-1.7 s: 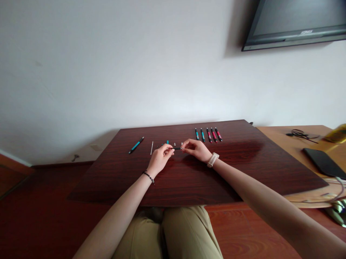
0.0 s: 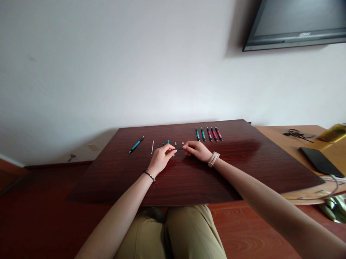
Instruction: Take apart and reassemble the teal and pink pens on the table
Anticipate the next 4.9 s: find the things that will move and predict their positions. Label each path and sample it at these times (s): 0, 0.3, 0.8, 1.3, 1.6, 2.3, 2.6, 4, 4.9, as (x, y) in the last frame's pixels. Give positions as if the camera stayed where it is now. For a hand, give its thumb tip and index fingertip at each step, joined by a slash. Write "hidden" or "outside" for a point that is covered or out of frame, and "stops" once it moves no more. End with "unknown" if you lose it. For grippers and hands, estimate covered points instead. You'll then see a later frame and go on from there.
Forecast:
black pen grip section: (179, 148) (180, 149) (179, 150) (180, 150) (186, 139) (190, 140) stops
left hand: (176, 151)/(175, 152) (177, 152)/(176, 153) (178, 154)/(175, 156) (178, 154)/(176, 156) (177, 154)/(176, 156) (173, 152)/(173, 154) (173, 152)/(172, 154) (167, 150)/(170, 147) (169, 157)/(171, 154)
right hand: (184, 147)/(185, 152) (184, 146)/(188, 154) (184, 150)/(182, 148) (185, 149)/(185, 149) (191, 138)/(191, 139) (193, 139)/(192, 136) (193, 138)/(192, 137) (193, 144)/(191, 133) (192, 145)/(192, 133)

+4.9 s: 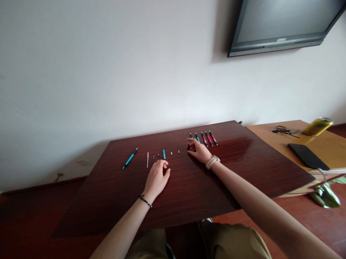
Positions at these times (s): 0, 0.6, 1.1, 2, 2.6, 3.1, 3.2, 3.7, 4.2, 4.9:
teal pen barrel: (164, 155) (164, 155) (164, 155) (164, 155) (164, 155) (166, 156) (165, 156) (164, 157) (162, 158) (176, 162)
left hand: (167, 169)/(168, 165) (161, 162)/(162, 161) (160, 161)/(161, 159) (164, 161)/(160, 154) (168, 164)/(170, 160) (161, 163)/(166, 162) (161, 163)/(166, 162) (161, 162)/(164, 163) (155, 162)/(158, 164) (166, 165)/(166, 164)
right hand: (189, 152)/(187, 140) (189, 151)/(188, 139) (187, 152)/(187, 139) (193, 146)/(195, 135) (187, 156)/(184, 147) (186, 163)/(182, 159) (185, 163)/(181, 160) (184, 164)/(181, 161) (184, 164)/(180, 162) (179, 162)/(177, 158)

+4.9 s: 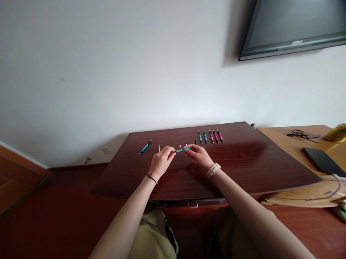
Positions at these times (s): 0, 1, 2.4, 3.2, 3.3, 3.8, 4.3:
teal pen barrel: (182, 150) (198, 144) (199, 145) (181, 152) (180, 153) stops
left hand: (174, 153)/(175, 152) (160, 152)/(160, 149) (161, 153)/(162, 150) (176, 152)/(177, 151) (175, 153)/(176, 152) (175, 153)/(175, 151) (186, 152)/(184, 145)
right hand: (185, 150)/(184, 148) (197, 140)/(199, 143) (199, 137)/(202, 143) (185, 153)/(184, 146) (186, 153)/(184, 147) (192, 151)/(186, 144) (194, 151)/(187, 144)

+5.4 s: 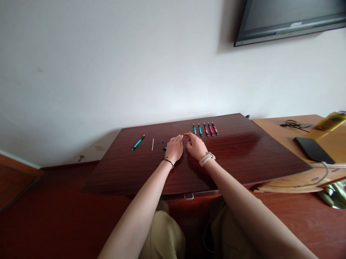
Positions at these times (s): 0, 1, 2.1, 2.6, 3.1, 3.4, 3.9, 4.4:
left hand: (181, 142)/(184, 136) (182, 144)/(184, 139) (179, 143)/(182, 143) (177, 141)/(179, 139) (172, 142)/(175, 140) stops
right hand: (190, 143)/(184, 136) (189, 143)/(184, 137) (187, 146)/(182, 140) (183, 145)/(180, 145) (180, 146)/(180, 146) (180, 146)/(179, 146) (181, 145)/(180, 146) (181, 141)/(180, 141)

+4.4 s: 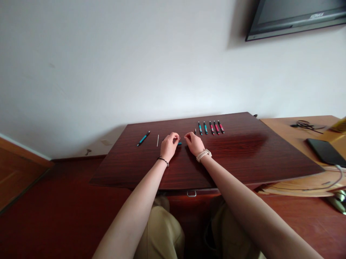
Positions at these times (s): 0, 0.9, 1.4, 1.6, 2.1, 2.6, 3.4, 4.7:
right hand: (186, 138)/(185, 138) (183, 139)/(181, 140) (183, 140)/(179, 139) (184, 141)/(180, 137) (186, 137)/(186, 131) (187, 137)/(187, 131) (182, 137)/(180, 135) (184, 138)/(179, 139)

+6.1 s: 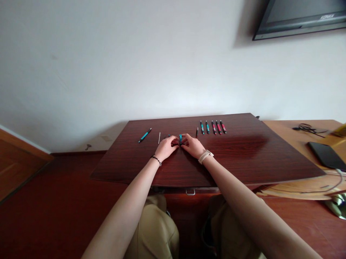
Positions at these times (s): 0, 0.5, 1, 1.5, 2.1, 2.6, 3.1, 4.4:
white ink refill: (159, 137) (159, 137) (159, 137) (159, 137) (159, 137) (159, 137) (160, 136) (176, 132)
small metal spring: hidden hidden hidden (163, 136) (180, 135) (183, 134) (192, 130) (194, 128)
left hand: (177, 146)/(179, 141) (160, 140)/(157, 141) (166, 136)/(164, 136) (162, 136)/(162, 138) (178, 134)/(178, 136) (178, 136)/(178, 137) (160, 139)/(156, 139) (167, 134)/(166, 133)
right hand: (183, 146)/(180, 138) (183, 146)/(180, 137) (182, 146)/(180, 137) (183, 147)/(180, 137) (181, 137)/(180, 136) (185, 133)/(184, 134) (192, 129)/(192, 131) (195, 127)/(195, 130)

